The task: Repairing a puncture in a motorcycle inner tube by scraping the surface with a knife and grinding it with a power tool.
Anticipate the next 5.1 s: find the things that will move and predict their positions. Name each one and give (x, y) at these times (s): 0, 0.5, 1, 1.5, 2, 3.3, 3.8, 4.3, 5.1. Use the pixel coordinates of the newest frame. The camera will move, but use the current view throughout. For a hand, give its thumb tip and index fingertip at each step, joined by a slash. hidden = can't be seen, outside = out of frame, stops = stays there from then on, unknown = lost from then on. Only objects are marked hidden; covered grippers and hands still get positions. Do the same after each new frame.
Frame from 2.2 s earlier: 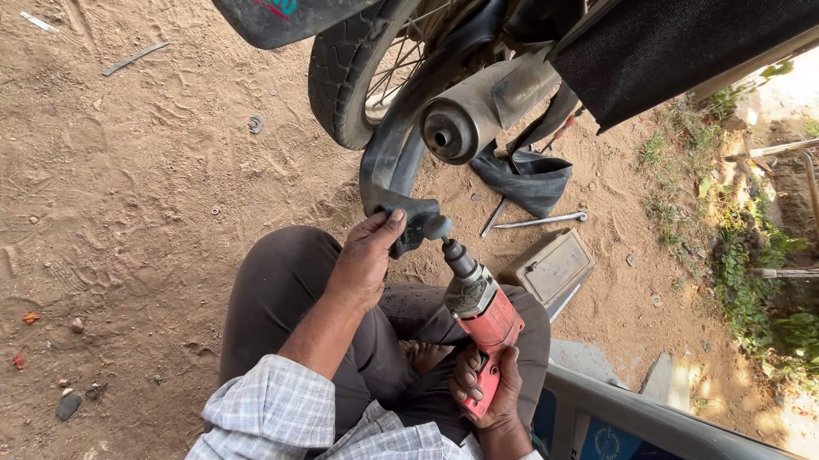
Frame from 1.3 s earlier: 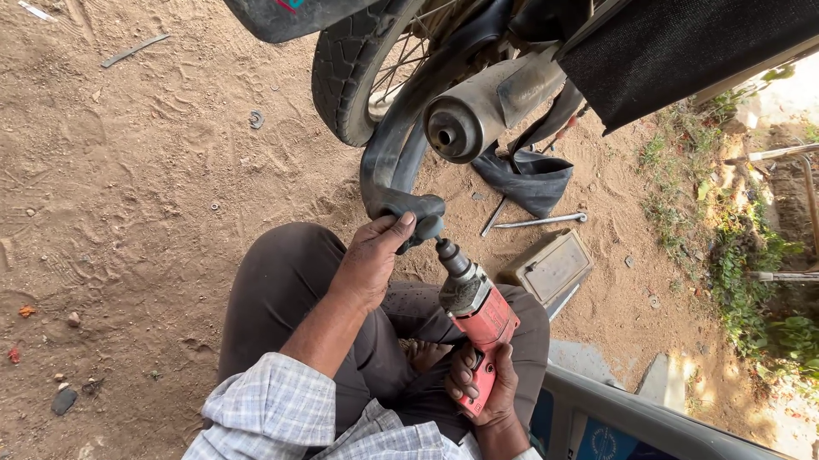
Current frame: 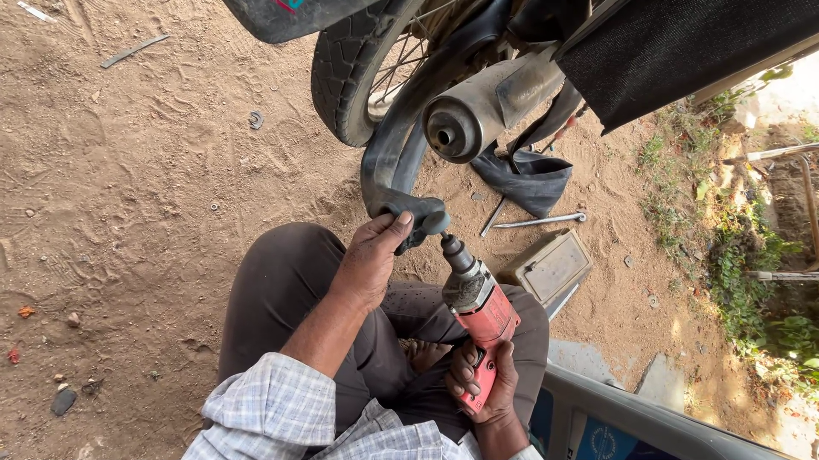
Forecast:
left hand: (403, 216)/(418, 226) (402, 216)/(416, 224) (397, 212)/(413, 213) (399, 215)/(411, 217) (397, 213)/(412, 217) (396, 212)/(412, 215) (394, 212)/(411, 214) (386, 205)/(403, 207) (380, 200)/(399, 204)
right hand: (514, 342)/(475, 359) (513, 342)/(474, 360) (517, 342)/(477, 359) (515, 341)/(477, 358) (515, 341)/(476, 358) (513, 341)/(475, 359) (508, 343)/(469, 362) (508, 345)/(471, 364) (529, 353)/(483, 363)

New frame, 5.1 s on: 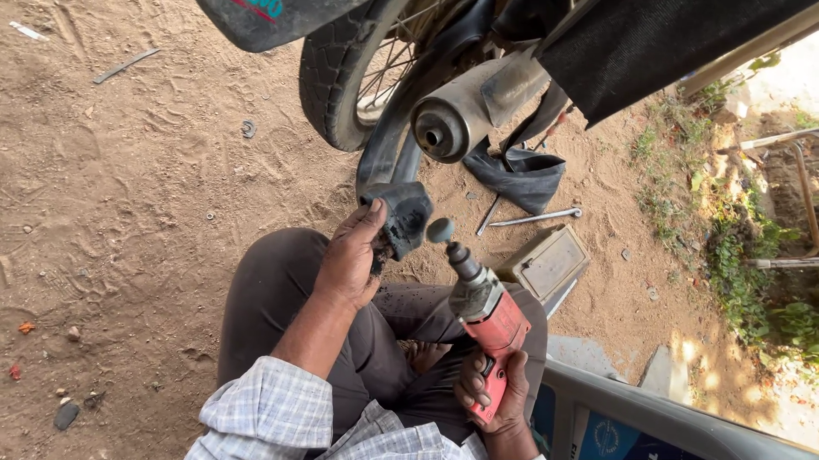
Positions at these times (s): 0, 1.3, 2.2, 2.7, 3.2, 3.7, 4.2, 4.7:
red power drill with grinding stone: (491, 318) (503, 306) (482, 298) (483, 295) (478, 301) (476, 304) stops
black motorcycle inner tube: (395, 199) (403, 166) (397, 177) (394, 171) (394, 180) (392, 181) (392, 183) (397, 186)
left hand: (374, 204)/(394, 207) (384, 177)/(401, 169) (380, 185)/(399, 179) (374, 184)/(394, 177) (376, 188)/(398, 184) (374, 190)/(395, 185) (374, 192)/(394, 186) (380, 194)/(402, 191)
right hand: (528, 352)/(483, 364) (543, 334)/(497, 350) (516, 324)/(478, 346) (516, 324)/(480, 343) (511, 329)/(474, 350) stops

